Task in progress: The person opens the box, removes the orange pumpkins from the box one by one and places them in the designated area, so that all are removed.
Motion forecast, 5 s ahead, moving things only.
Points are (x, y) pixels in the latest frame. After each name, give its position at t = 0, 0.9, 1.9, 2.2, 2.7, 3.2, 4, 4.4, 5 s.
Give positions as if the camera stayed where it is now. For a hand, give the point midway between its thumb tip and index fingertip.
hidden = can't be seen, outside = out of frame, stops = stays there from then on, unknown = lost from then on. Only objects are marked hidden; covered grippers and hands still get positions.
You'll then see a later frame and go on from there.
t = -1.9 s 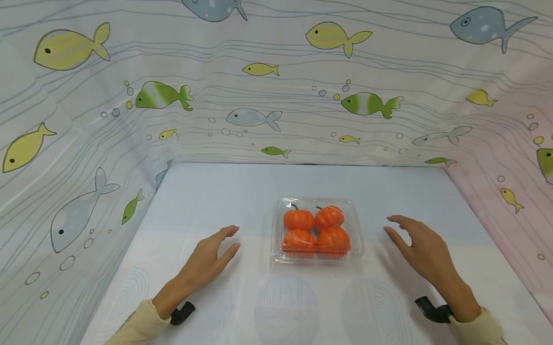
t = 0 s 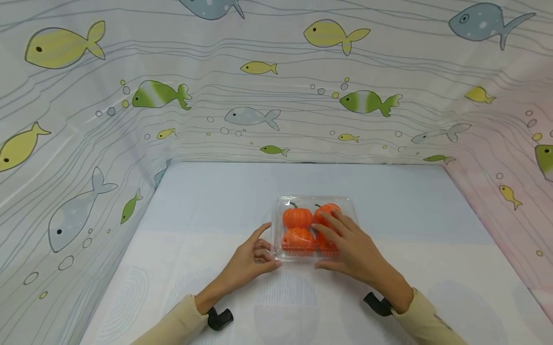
right hand: (309, 250) (305, 246) (306, 244) (306, 245) (306, 248) (310, 249) (327, 250) (333, 250) (335, 246)

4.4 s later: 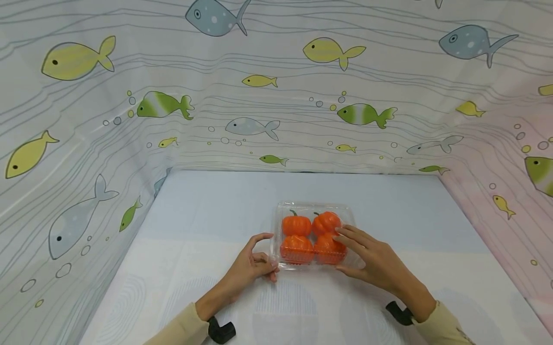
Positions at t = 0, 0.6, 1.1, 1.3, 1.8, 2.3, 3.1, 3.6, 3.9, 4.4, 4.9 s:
clear plastic clamshell box: (314, 236) (314, 234) (314, 234) (314, 234) (316, 236) (316, 236) (316, 236) (315, 234) (315, 233) (315, 229) (314, 225)
right hand: (331, 257) (333, 253) (333, 251) (333, 251) (334, 251) (341, 243) (358, 227) (369, 221) (370, 213) (367, 195) (358, 187)

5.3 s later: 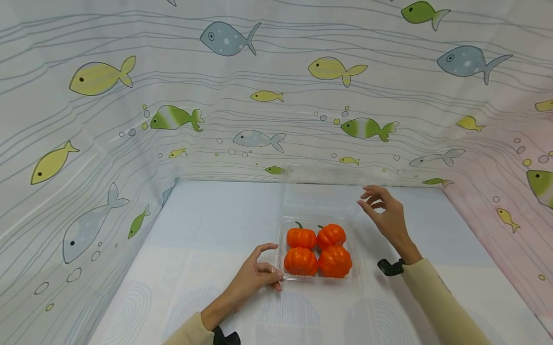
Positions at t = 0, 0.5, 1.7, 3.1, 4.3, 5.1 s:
right hand: (357, 196) (352, 198) (344, 207) (342, 210) (350, 226) (355, 246)

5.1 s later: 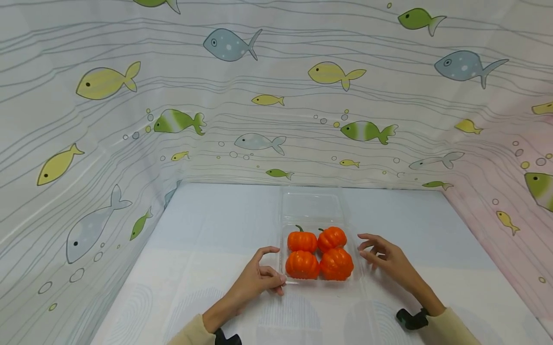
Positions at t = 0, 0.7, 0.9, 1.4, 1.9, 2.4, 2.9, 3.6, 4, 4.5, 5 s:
left hand: (275, 266) (275, 266) (275, 266) (269, 259) (272, 242) (286, 238) (296, 239) (303, 241) (305, 242) (305, 242) (301, 236)
right hand: (355, 248) (354, 266) stops

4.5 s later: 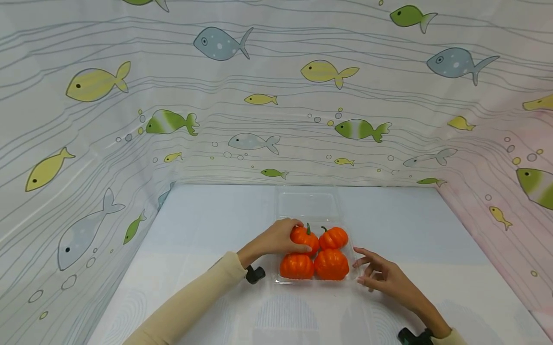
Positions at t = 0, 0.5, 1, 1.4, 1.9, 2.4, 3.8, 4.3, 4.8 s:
small orange pumpkin: (304, 241) (300, 235) (293, 230) (282, 226) (269, 227) (256, 226) (212, 216) (201, 218) (194, 218)
left hand: (301, 242) (296, 235) (288, 230) (276, 226) (261, 227) (248, 227) (203, 216) (189, 217) (182, 218)

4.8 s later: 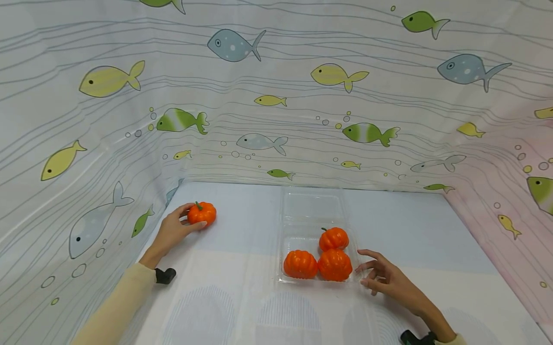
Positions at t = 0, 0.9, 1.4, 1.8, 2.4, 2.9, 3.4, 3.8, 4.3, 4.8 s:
left hand: (189, 214) (186, 214) (187, 208) (203, 204) (256, 229) (282, 242) (294, 253) (299, 262) (302, 267) (304, 266)

